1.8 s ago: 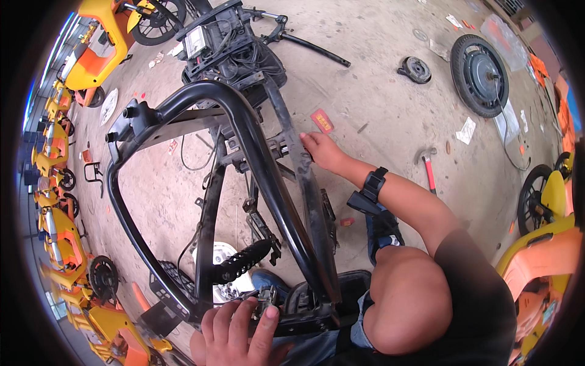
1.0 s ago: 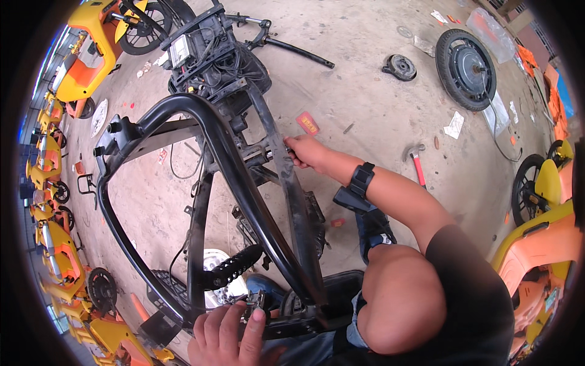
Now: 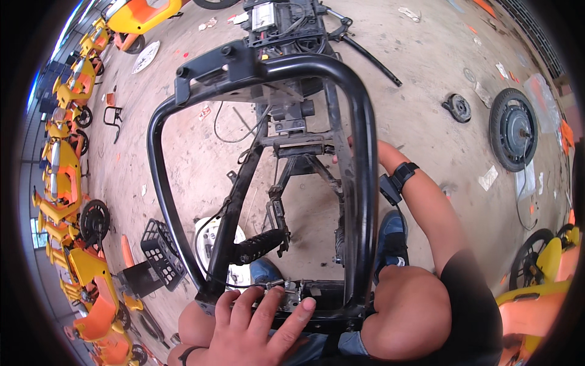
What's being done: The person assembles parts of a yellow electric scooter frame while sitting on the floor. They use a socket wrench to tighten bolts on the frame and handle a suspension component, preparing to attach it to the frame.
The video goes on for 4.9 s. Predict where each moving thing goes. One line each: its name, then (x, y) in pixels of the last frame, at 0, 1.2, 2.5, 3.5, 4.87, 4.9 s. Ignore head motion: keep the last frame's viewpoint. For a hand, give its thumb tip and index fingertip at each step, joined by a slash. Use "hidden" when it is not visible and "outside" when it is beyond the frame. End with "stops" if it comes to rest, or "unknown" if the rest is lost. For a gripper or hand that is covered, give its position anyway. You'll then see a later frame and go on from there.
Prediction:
left hand: (293, 334)/(313, 301) (295, 330)/(320, 299) (295, 335)/(316, 301) (299, 331)/(322, 295) (283, 340)/(300, 301) (284, 340)/(300, 300)
right hand: (347, 156)/(345, 156) (335, 158)/(343, 148) (336, 160)/(348, 156) (332, 151)/(334, 152) (328, 159)/(338, 155) (328, 159)/(337, 155)

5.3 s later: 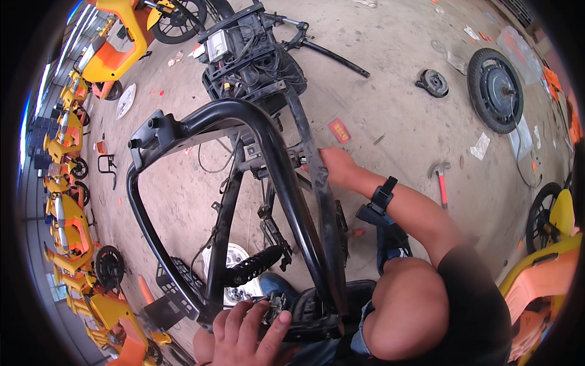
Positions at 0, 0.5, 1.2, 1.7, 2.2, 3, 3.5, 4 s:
left hand: (292, 350)/(285, 311) (287, 348)/(288, 310) (292, 346)/(295, 309) (296, 336)/(306, 304) (303, 329)/(296, 299) (293, 329)/(277, 311) (299, 332)/(297, 305) (300, 332)/(294, 304)
right hand: (305, 169)/(314, 164) (306, 169)/(313, 163) (306, 168)/(313, 157) (324, 155)/(324, 152) (331, 148)/(332, 147) (332, 149)/(335, 151) (322, 146)/(328, 148) (355, 144)/(358, 151)

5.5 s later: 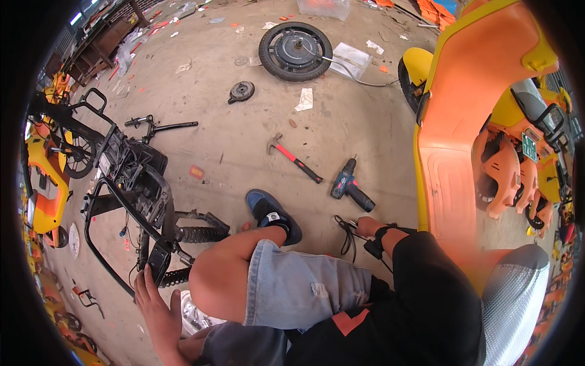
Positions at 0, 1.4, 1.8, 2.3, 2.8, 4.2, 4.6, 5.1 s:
black front suspension fork: (151, 129) (151, 129) (151, 129) (151, 129) (139, 126) (143, 127) (157, 129) (205, 151)
left hand: (174, 295)/(145, 266) (155, 278)/(142, 270) (141, 266)/(144, 269) (136, 270)/(143, 272) (138, 278)/(143, 280) (138, 277)/(143, 281) (133, 269)/(140, 273) (142, 279)/(140, 275)
right hand: (357, 232)/(363, 233) (303, 117)/(308, 115) (220, 120)/(221, 115) (198, 141)/(193, 135) (179, 136)/(179, 131) (185, 130)/(185, 129) (215, 138)/(216, 137) (274, 162)/(275, 160)

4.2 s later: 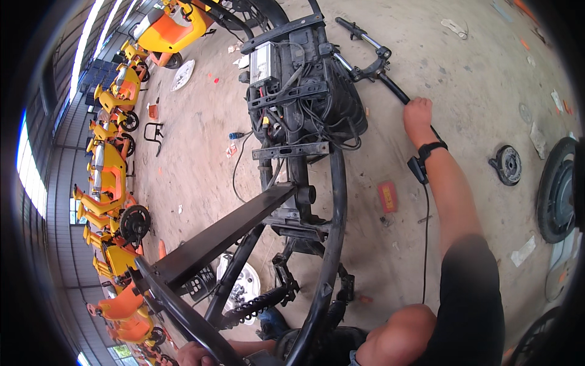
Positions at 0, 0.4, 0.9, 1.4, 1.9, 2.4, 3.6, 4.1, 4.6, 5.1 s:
black front suspension fork: (376, 70) (406, 116) (433, 218) (441, 234) (437, 238) (439, 239) (482, 344) (495, 348) outside (483, 348)
left hand: (209, 357)/(211, 351) (207, 354)/(214, 350) (212, 350)/(213, 349) outside/(308, 365) outside/(328, 360) outside outside outside outside outside
right hand: (412, 111)/(414, 108) (437, 169)/(438, 168) (448, 263)/(451, 260) (450, 272)/(454, 269) (441, 280)/(450, 276) (439, 277)/(451, 274) unknown

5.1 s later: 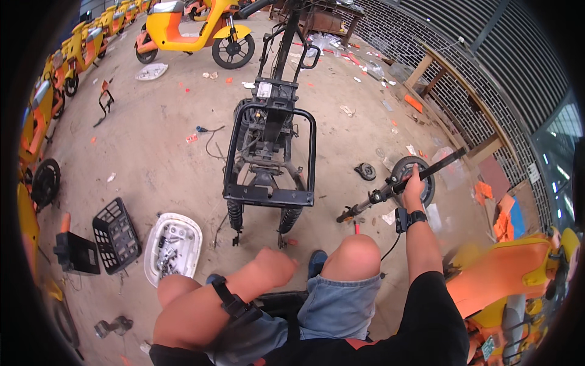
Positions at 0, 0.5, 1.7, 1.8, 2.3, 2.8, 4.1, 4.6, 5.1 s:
black front suspension fork: (384, 193) (364, 221) (285, 274) (282, 271) (280, 249) (282, 245) (273, 232) (264, 230) (255, 241)
left hand: (284, 277)/(282, 269) (281, 262)/(281, 251) (255, 256)/(254, 243) (254, 256)/(253, 243) (252, 257)/(246, 246) (272, 271)/(259, 245) (257, 247)/(252, 227) (248, 256)/(247, 230) (246, 262)/(245, 240)
right hand: (413, 164)/(409, 173) (377, 184)/(382, 193) (278, 267)/(291, 258) (275, 263)/(287, 254) (274, 224)/(283, 227) (278, 225)/(291, 228) (302, 240)/(320, 244) (306, 271)/(310, 264) (285, 265)/(280, 246)

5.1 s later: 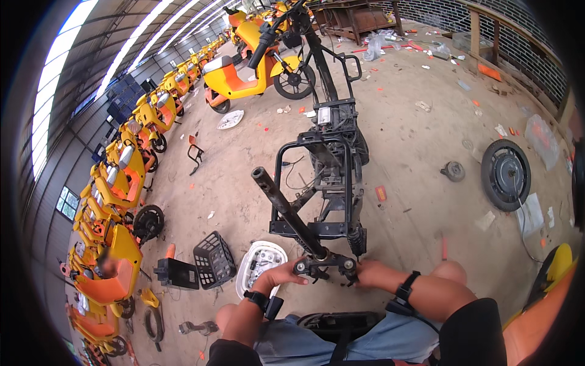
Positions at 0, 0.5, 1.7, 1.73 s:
black front suspension fork: (325, 264) (342, 267) (343, 260) (344, 260)
left hand: (310, 283)/(315, 263) (329, 278)/(328, 276) (330, 270)/(329, 266) (330, 270)/(329, 267)
right hand: (356, 286)/(355, 267) (358, 282)/(355, 276) (352, 267)/(357, 270) (352, 268)/(358, 270)

